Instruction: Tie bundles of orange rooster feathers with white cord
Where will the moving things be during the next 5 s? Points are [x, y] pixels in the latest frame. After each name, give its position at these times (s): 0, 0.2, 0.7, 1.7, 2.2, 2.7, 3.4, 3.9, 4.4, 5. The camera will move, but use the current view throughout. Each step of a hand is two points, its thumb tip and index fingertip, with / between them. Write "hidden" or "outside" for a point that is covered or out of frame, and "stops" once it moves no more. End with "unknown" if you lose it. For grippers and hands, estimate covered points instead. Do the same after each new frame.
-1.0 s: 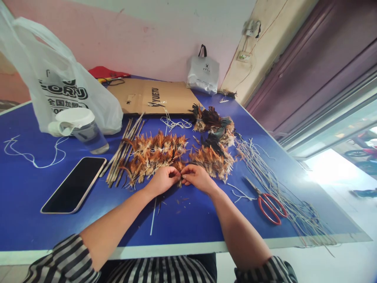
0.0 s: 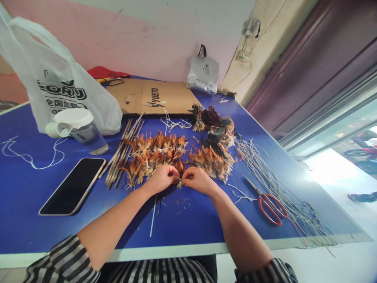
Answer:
left hand: [180, 179]/[178, 179] [180, 180]/[178, 178] [181, 180]/[181, 177] [179, 181]/[181, 174] [178, 181]/[181, 173] [176, 182]/[182, 170] stops

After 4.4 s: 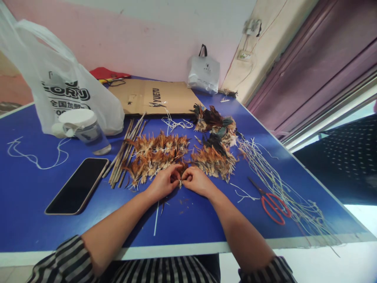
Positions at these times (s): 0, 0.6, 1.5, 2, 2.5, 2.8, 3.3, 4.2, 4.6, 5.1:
left hand: [178, 182]/[183, 169] [178, 182]/[183, 169] [181, 182]/[184, 180] [183, 182]/[185, 185] [181, 181]/[184, 185] [181, 181]/[184, 183] [182, 181]/[183, 183] [178, 182]/[175, 183] [184, 180]/[179, 186] [188, 184]/[182, 186]

